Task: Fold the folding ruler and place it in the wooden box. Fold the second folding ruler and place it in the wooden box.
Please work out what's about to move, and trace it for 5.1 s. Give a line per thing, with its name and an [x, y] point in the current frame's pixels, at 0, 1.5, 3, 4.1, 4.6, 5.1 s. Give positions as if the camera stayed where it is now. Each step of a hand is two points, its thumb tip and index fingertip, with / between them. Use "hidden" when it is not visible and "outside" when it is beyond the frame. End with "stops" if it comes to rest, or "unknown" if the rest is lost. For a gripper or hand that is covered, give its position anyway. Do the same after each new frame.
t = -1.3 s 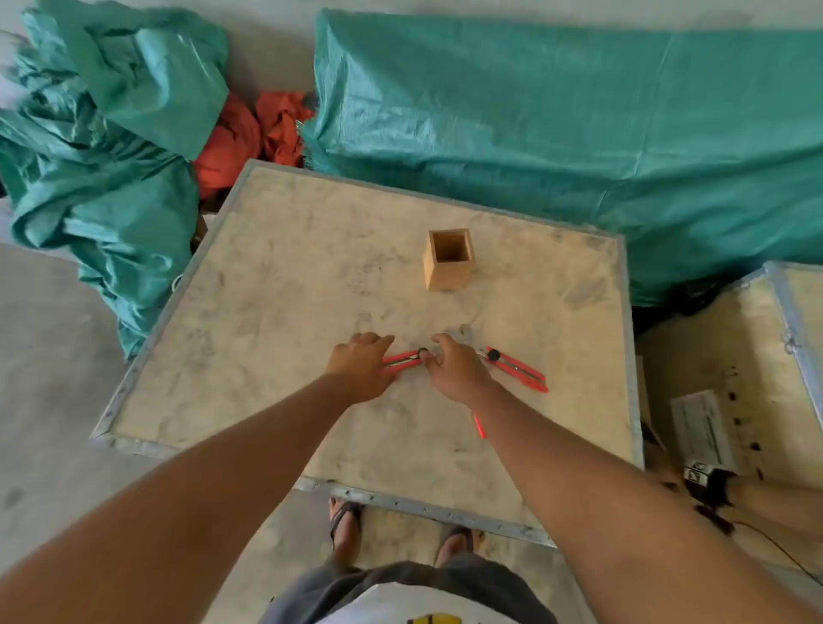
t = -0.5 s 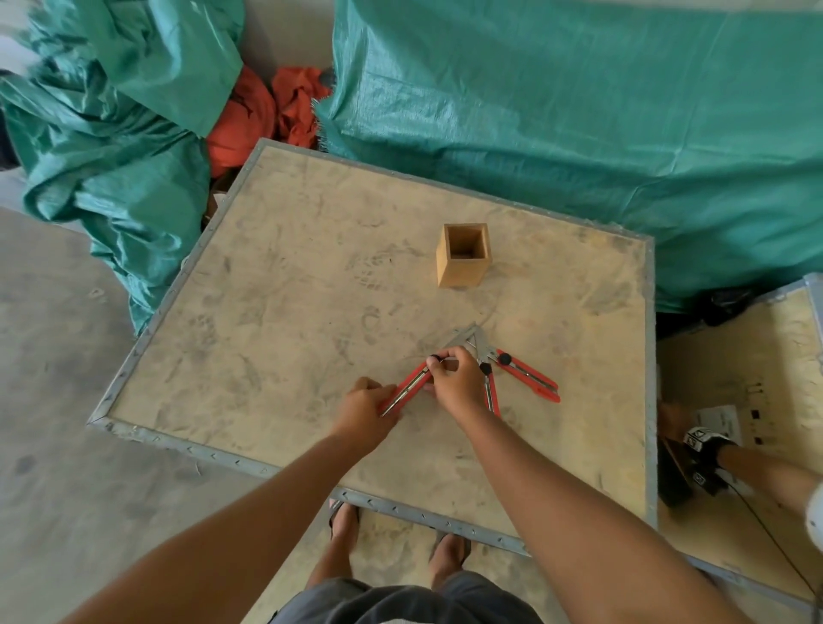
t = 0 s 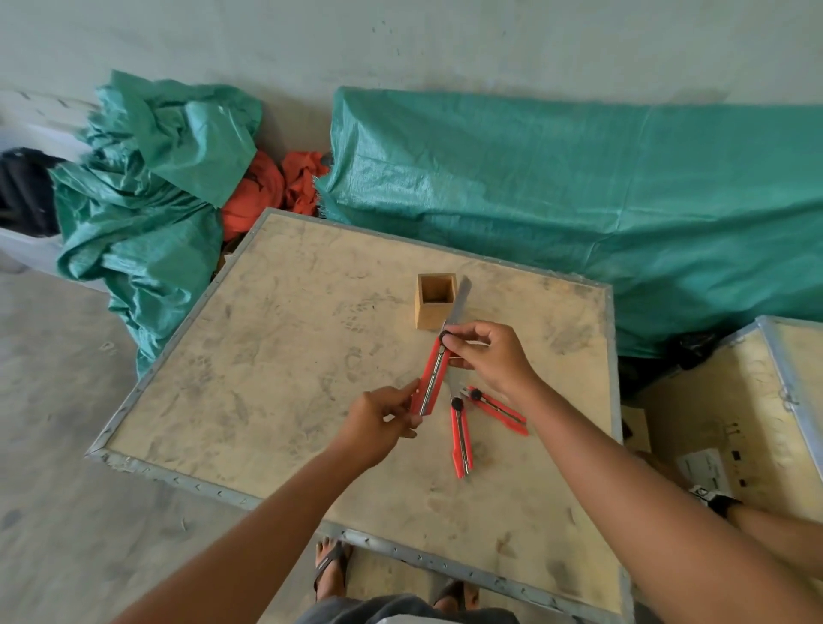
red utility knife: [433, 373] [467, 293] [450, 284] stops
red utility knife: [460, 434] [460, 434] [460, 434] [462, 438] [458, 442] [459, 394]
left hand: [414, 419]/[416, 382] [461, 340]/[460, 307] [440, 303]/[424, 269] [463, 468]/[464, 461] [452, 481]/[458, 455] [458, 442]/[457, 409]
right hand: [447, 344]/[445, 335] [461, 316]/[464, 308] [475, 297]/[469, 283] [462, 415]/[456, 400] [460, 421]/[455, 413] [463, 412]/[455, 400]

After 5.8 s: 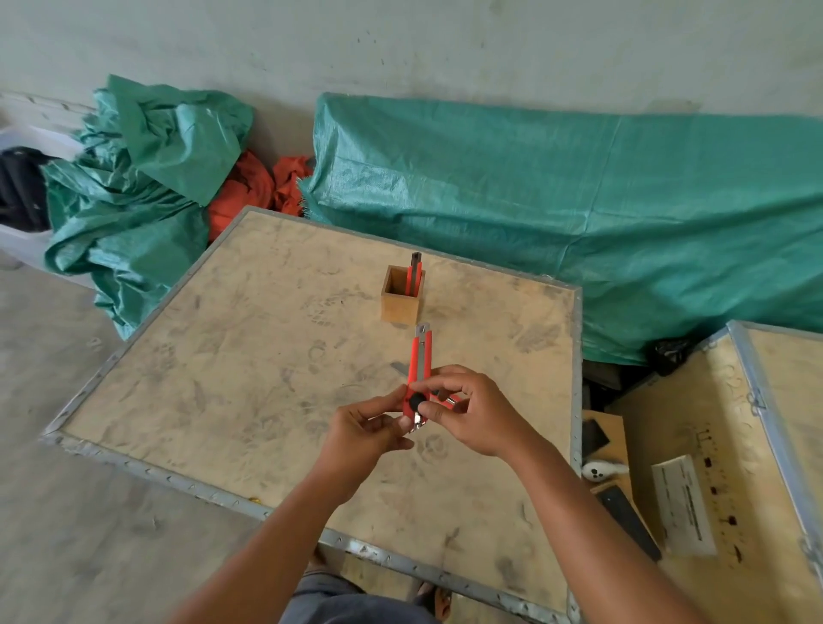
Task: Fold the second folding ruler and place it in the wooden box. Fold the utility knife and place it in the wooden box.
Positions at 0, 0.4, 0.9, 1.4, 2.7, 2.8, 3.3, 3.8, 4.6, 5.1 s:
red utility knife: [419, 373] [423, 368] [417, 322] [415, 256] [398, 278] stops
red utility knife: [444, 401] [444, 401] [444, 401] [444, 401] [444, 401] [444, 401] [447, 405] [435, 395] [432, 387] [440, 383]
left hand: [410, 422]/[412, 391] [412, 419]/[414, 385] [405, 369]/[407, 336] [402, 288]/[393, 266] [407, 355]/[403, 338] [414, 372]/[412, 356] [414, 384]/[414, 377] [413, 370]/[415, 353] [420, 439]/[420, 400] [425, 440]/[426, 404]
right hand: [417, 406]/[410, 385] [419, 400]/[414, 383] [422, 327]/[418, 311] [418, 265]/[415, 251] [446, 364]/[438, 355] [444, 382]/[436, 373] [440, 397]/[429, 388] [431, 389]/[426, 372] [445, 373]/[438, 360] [440, 414]/[431, 397]

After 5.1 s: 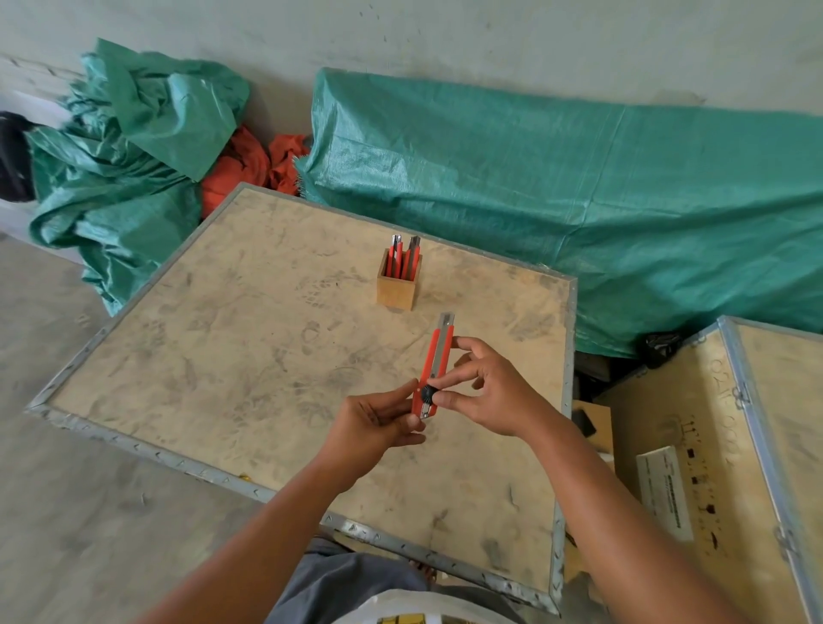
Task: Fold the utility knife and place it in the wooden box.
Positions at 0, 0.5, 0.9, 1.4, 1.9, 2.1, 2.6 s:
red utility knife: [435, 365] [432, 356] [433, 339] [429, 282] [418, 226] [411, 243] [413, 247]
left hand: [417, 422]/[419, 386] [418, 414]/[420, 378] [418, 395]/[420, 361] [411, 339]/[416, 304] [405, 269]/[379, 235] [401, 272]/[380, 246] [401, 271]/[392, 251]
right hand: [433, 397]/[424, 379] [425, 387]/[422, 367] [424, 368]/[427, 354] [436, 291]/[434, 278] [424, 236]/[422, 226] [416, 251]/[412, 242] [417, 269]/[414, 254]

